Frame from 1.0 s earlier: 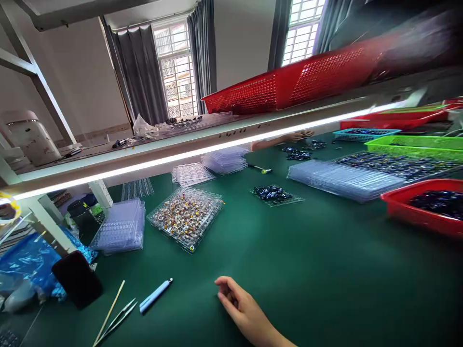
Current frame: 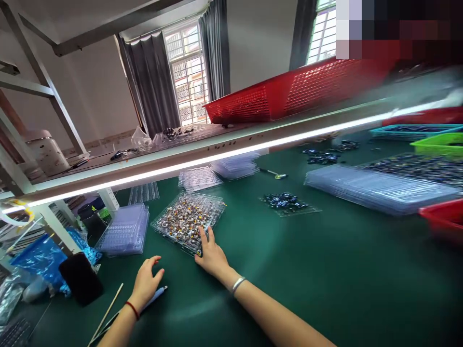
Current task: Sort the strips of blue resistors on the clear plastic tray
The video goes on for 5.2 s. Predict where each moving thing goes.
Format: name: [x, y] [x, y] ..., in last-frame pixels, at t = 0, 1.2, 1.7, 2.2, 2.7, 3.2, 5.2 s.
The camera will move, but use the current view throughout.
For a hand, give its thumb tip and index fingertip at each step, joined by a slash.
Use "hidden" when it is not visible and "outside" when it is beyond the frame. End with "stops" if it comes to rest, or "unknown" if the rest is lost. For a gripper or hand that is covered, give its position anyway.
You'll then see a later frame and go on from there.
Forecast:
metal tweezers and wooden stick: [106, 319] [106, 319] [106, 319] [106, 319] [114, 328] [106, 319] [51, 152]
light blue pen-shaped tool: [154, 297] [154, 297] [154, 297] [154, 297] [154, 315] [128, 320] hidden
right hand: [200, 256]/[200, 229] [250, 274]/[250, 269] [274, 306]/[273, 299] [285, 329]/[271, 322] [143, 329]/[146, 316] [126, 334]/[125, 323] unknown

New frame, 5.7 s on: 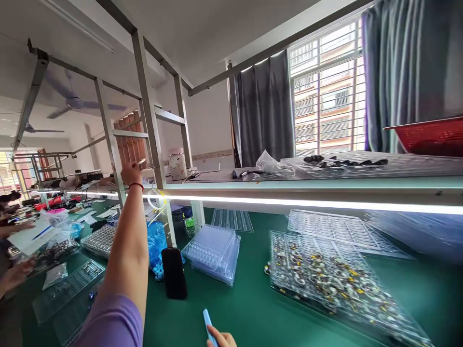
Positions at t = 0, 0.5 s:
left hand: [139, 164]/[138, 165] [152, 199]/[151, 191]

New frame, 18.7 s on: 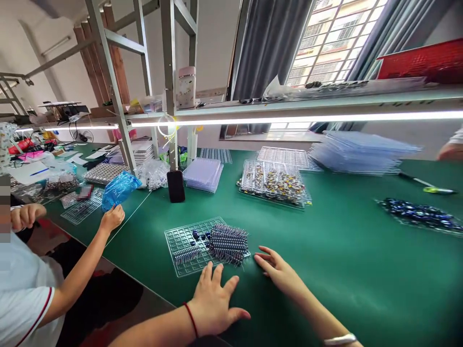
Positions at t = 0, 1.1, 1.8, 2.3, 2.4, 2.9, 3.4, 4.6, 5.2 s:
clear plastic grid tray with resistor strips: [201, 246] [252, 243] stops
taped strips of blue resistors: [228, 238] [228, 238] [357, 273] [348, 268] [347, 255] [360, 279] [375, 286] [389, 292] [391, 296]
left hand: [255, 321]/[238, 279] [238, 243]/[233, 227] [293, 256]/[290, 254] [291, 247]/[281, 246] [287, 235]/[274, 235] [309, 247]/[291, 244] [316, 253]/[304, 256] [339, 270]/[326, 276] [340, 271]/[328, 277]
right hand: [258, 255]/[257, 250] [341, 276]/[345, 276] [342, 284]/[340, 284] [329, 268]/[325, 268] [335, 265]/[326, 261] [330, 271]/[306, 265] [349, 278]/[316, 267] [357, 276]/[333, 275] [357, 276]/[330, 274]

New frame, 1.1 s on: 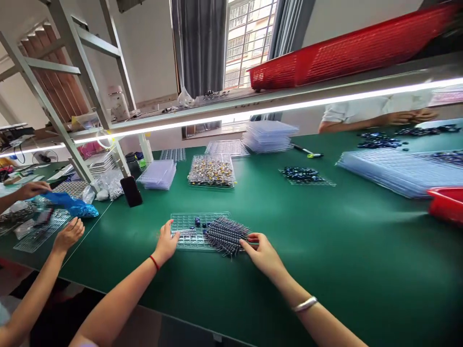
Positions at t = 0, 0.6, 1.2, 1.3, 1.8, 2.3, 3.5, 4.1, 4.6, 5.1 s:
taped strips of blue resistors: [227, 232] [227, 235] [219, 230] [213, 224] [215, 245] [217, 248] [225, 255] [226, 258] stops
left hand: [179, 234]/[176, 222] [215, 234]/[215, 232] [209, 227]/[204, 228] [202, 219]/[198, 221] [208, 225]/[205, 225] [212, 228]/[210, 232] [222, 236]/[220, 243] stops
right hand: [242, 240]/[249, 239] [241, 245]/[244, 246] [230, 236]/[232, 237] [227, 233]/[229, 232] [221, 238]/[216, 238] [224, 240]/[218, 238] [228, 237]/[223, 241] stops

